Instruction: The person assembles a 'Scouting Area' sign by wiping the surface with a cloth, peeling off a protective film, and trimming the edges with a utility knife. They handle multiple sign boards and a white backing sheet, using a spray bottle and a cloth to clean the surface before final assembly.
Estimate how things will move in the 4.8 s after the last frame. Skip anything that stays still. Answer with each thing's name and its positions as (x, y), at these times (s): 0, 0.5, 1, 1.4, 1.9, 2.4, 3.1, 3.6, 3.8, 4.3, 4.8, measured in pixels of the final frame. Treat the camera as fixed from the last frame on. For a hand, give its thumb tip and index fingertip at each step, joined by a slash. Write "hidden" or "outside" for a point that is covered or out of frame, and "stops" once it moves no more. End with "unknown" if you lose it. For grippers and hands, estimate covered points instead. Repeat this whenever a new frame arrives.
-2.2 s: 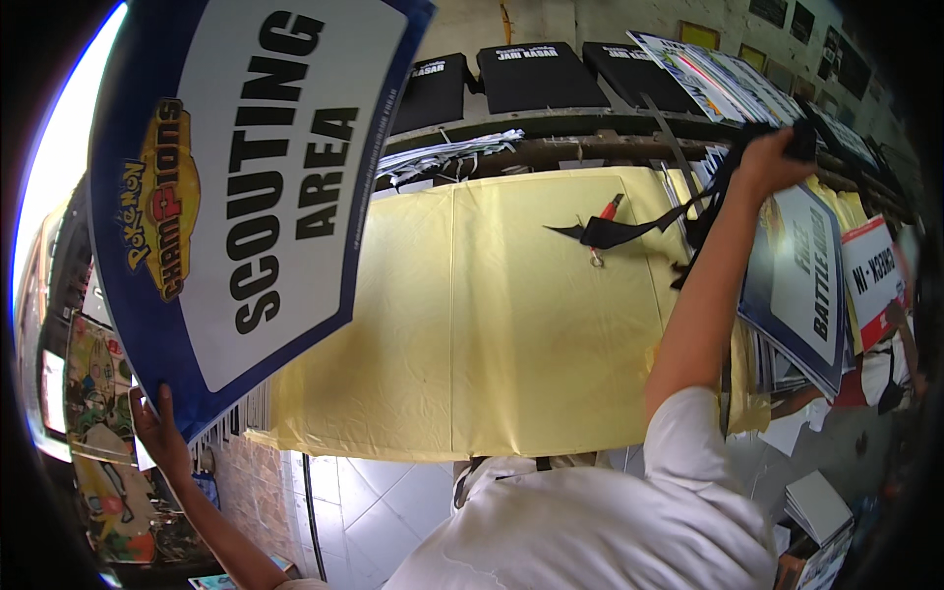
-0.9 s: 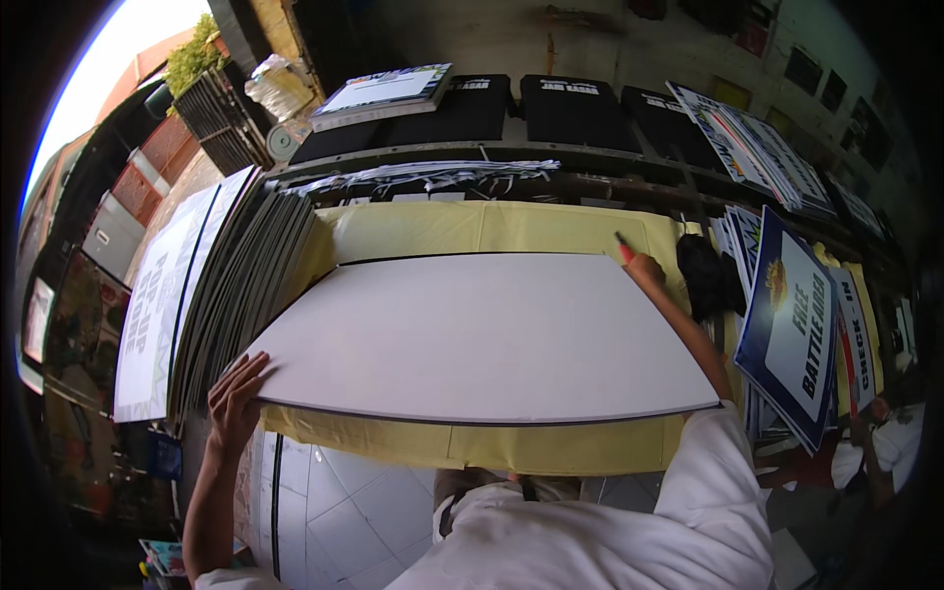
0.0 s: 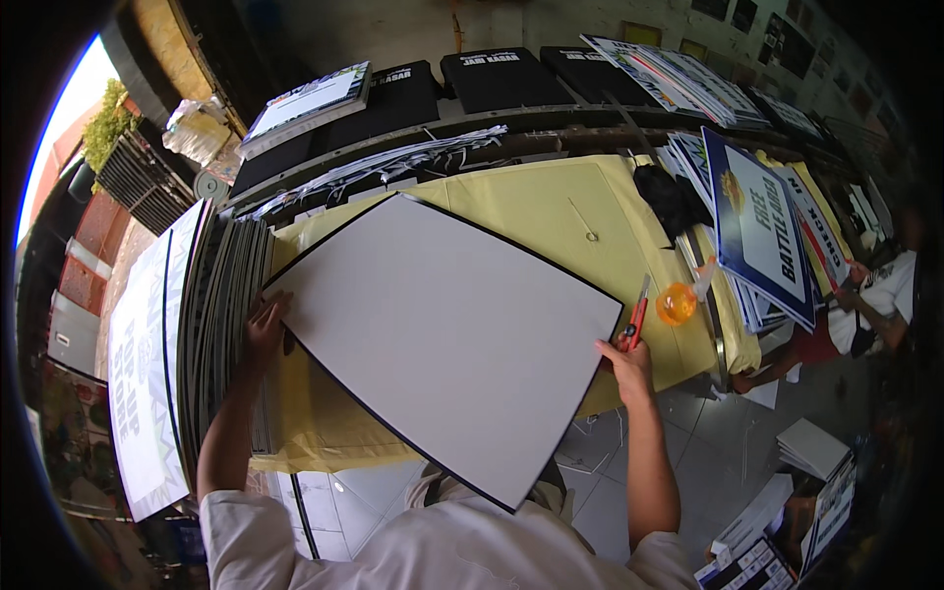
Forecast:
Scouting Area sign board with white back: (443, 339) (444, 333) (458, 330) (458, 305) stops
red utility knife: (637, 317) (591, 407) (586, 450) (581, 340) (525, 191) (521, 181) (523, 189) (549, 258) (567, 316) (593, 435) (624, 396)
left hand: (277, 316)/(286, 300) (357, 299)/(345, 282) unknown
right hand: (596, 345)/(615, 344) (544, 416)/(560, 418) (563, 454)/(570, 453) (570, 362)/(591, 336) (523, 217)/(531, 197) (519, 208)/(525, 184) (522, 215)/(529, 194) (551, 299)/(554, 266) (566, 360)/(570, 322) (587, 470)/(597, 436) (616, 431)/(633, 397)

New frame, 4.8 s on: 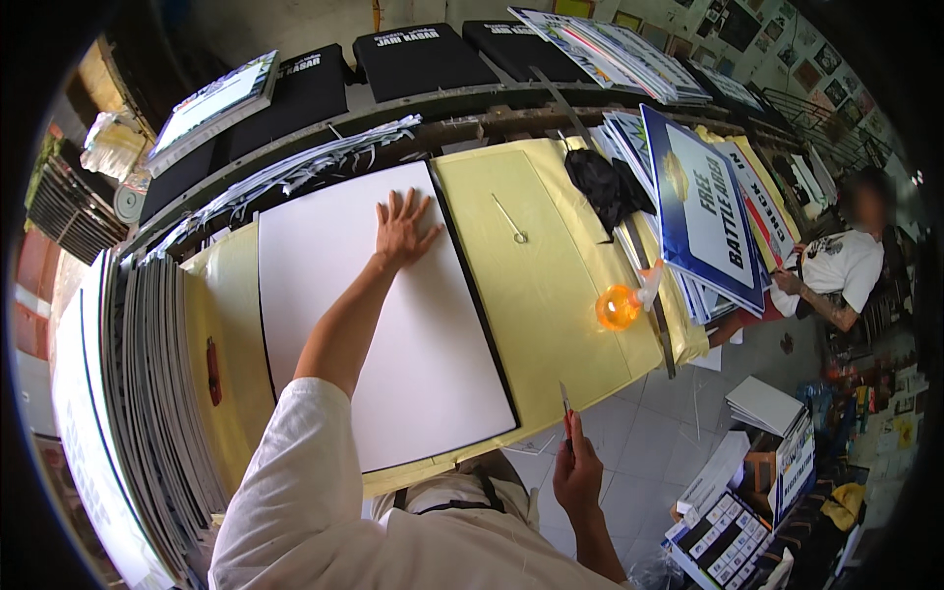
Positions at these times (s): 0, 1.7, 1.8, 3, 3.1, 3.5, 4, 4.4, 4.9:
Scouting Area sign board with white back: (376, 310) (376, 310) (376, 310) (352, 339) (352, 339) (361, 339) stops
red utility knife: (569, 420) (640, 97) (639, 64) outside outside outside outside (454, 75) (409, 110)
long blue and black vinyl strip: hidden (497, 145) (497, 125) (528, 60) (511, 70) outside (389, 24) (309, 140) (300, 164)
left hand: (439, 229)/(427, 195) (442, 277)/(447, 241) (441, 278)/(447, 242) (432, 292)/(437, 255) (431, 279)/(433, 248) (553, 38)/(496, 5) (317, 158)/(320, 164) (203, 214)/(204, 222) (215, 215)/(193, 209)
right hand: (564, 446)/(578, 413) (590, 54)/(602, 63) (590, 15)/(596, 25) outside outside unknown

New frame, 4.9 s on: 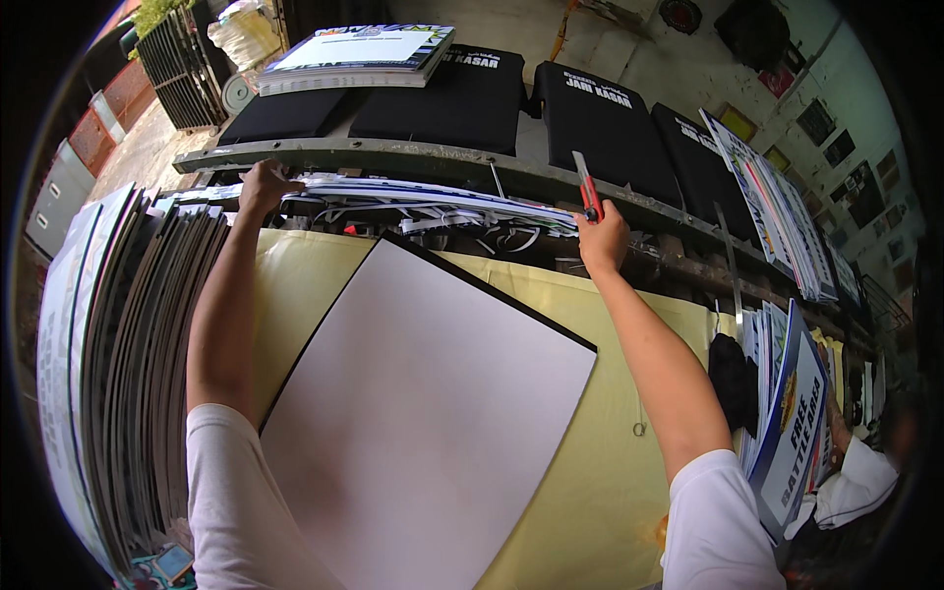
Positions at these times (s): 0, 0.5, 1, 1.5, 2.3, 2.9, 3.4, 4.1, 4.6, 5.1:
Scouting Area sign board with white back: (425, 420) (412, 428) (457, 443) (457, 403) (451, 415) stops
red utility knife: (590, 196) (533, 341) (591, 441) (563, 515) (635, 401) (629, 358) (627, 355) (615, 480) outside (639, 363)
left hand: (304, 188)/(283, 165) (397, 405)/(358, 365) (467, 477)/(431, 424) (430, 429)/(446, 367) (599, 387)/(601, 347) (595, 389)/(602, 346) (597, 391)/(601, 348) (595, 388)/(602, 347) (595, 384)/(601, 343) (596, 392)/(603, 349)
right hand: (579, 217)/(597, 213) (521, 345)/(544, 349) (576, 443)/(591, 443) (543, 505)/(561, 504) (611, 407)/(629, 381) (606, 363)/(619, 339) (604, 362)/(615, 339) (588, 500)/(606, 470) outside/(609, 584) (613, 376)/(631, 350)

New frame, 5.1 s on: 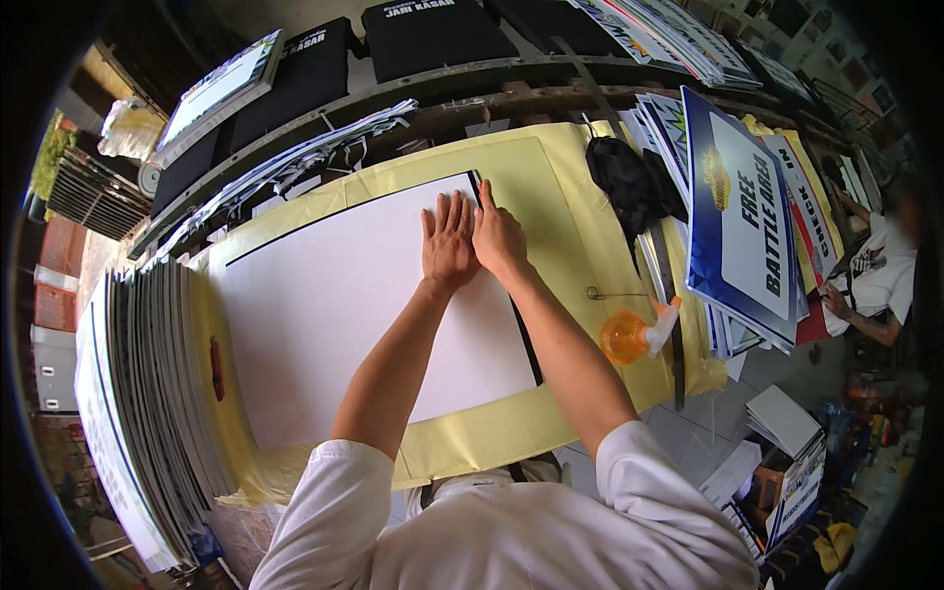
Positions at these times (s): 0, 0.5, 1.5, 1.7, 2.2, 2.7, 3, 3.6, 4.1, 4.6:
red utility knife: (482, 189) (477, 188) (494, 206) (518, 204) (667, 249) (549, 233) (546, 248) stops
short blue and black vinyl strip: hidden hidden (523, 332) (514, 294) (560, 303) (380, 319) (275, 346) (385, 294) (301, 180) (309, 154)
left hand: (481, 236)/(467, 198) (483, 237)/(468, 198) (480, 233)/(464, 198) (477, 229)/(464, 197) (562, 357)/(583, 348) (402, 369)/(420, 320) (355, 356)/(371, 310) (311, 340)/(305, 304) (226, 226)/(230, 194) (252, 197)/(256, 164)
right hand: (479, 213)/(491, 186) (472, 205)/(480, 181) (491, 227)/(500, 197) (514, 223)/(534, 183) (676, 263)/(693, 197) (544, 249)/(561, 224) (434, 286)/(410, 305) (446, 268)/(440, 246) (381, 151)/(388, 145) (379, 125)/(381, 104)

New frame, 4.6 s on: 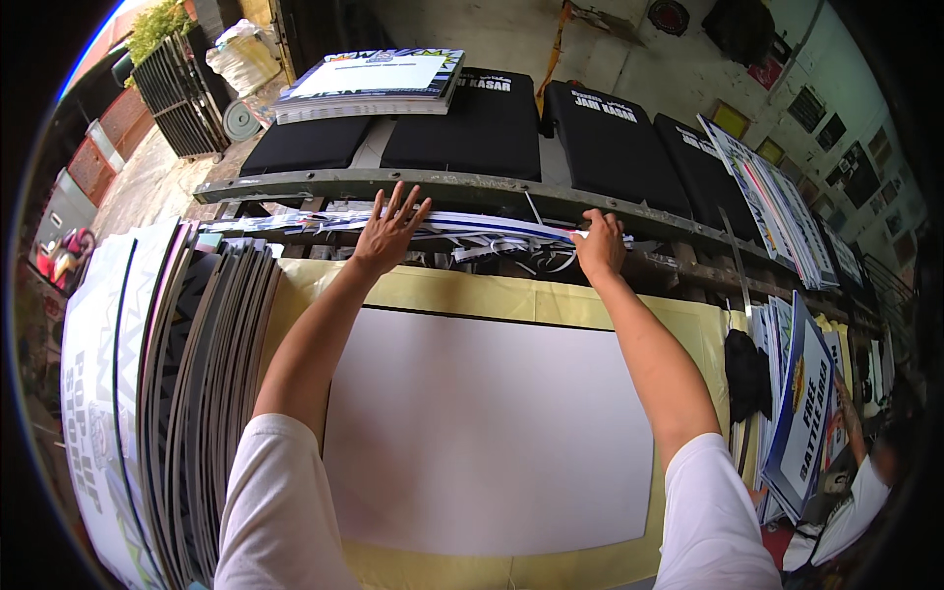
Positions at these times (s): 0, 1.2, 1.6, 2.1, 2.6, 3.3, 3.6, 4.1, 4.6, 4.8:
Scouting Area sign board with white back: (487, 435) (478, 457) (477, 474) (502, 441) stops
red utility knife: (688, 426) (688, 426) (688, 426) (688, 421) (673, 392) (627, 324) (626, 323) (629, 337) (615, 555) (607, 584)
left hand: (400, 231)/(424, 198) (408, 431)/(378, 384) (457, 456)/(414, 414) (512, 424)/(486, 370) (599, 400)/(595, 355) (603, 391)/(604, 348) unknown
right hand: (577, 236)/(587, 216) (513, 569)/(517, 540) outside (651, 446)/(678, 427) (658, 403)/(677, 382) (615, 341)/(627, 316) (613, 341)/(626, 314) (615, 359)/(626, 331) (593, 575)/(614, 548) outside/(607, 580)

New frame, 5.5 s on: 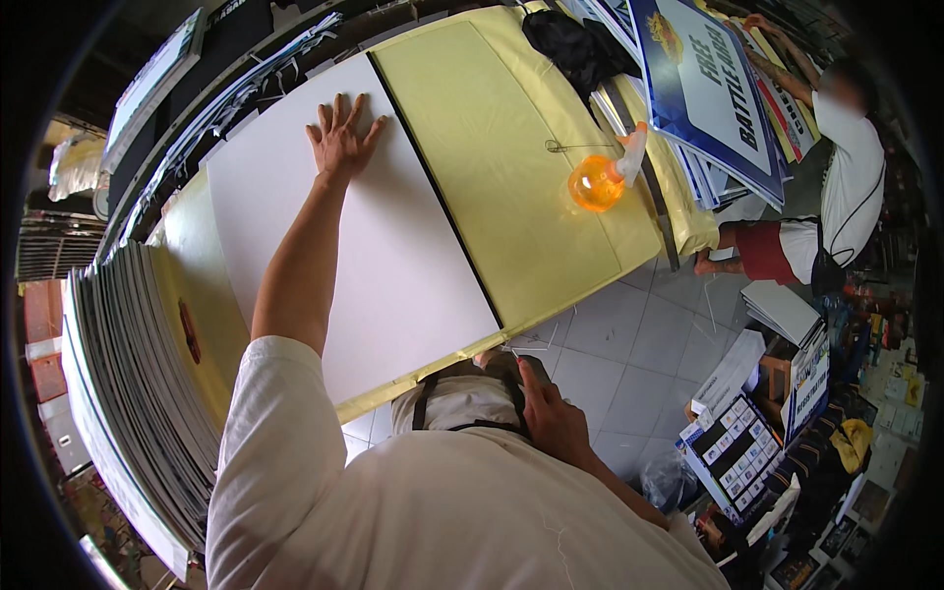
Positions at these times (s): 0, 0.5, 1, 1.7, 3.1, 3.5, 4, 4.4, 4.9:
red utility knife: (524, 367) (508, 199) (521, 222) stops
thin white and black vinyl strip: hidden hidden (445, 194) (449, 184) (451, 190) outside outside outside outside
right hand: (529, 406)/(527, 363) (525, 240)/(523, 202) (512, 334)/(505, 318) (513, 296)/(513, 290) (520, 172)/(519, 170) unknown

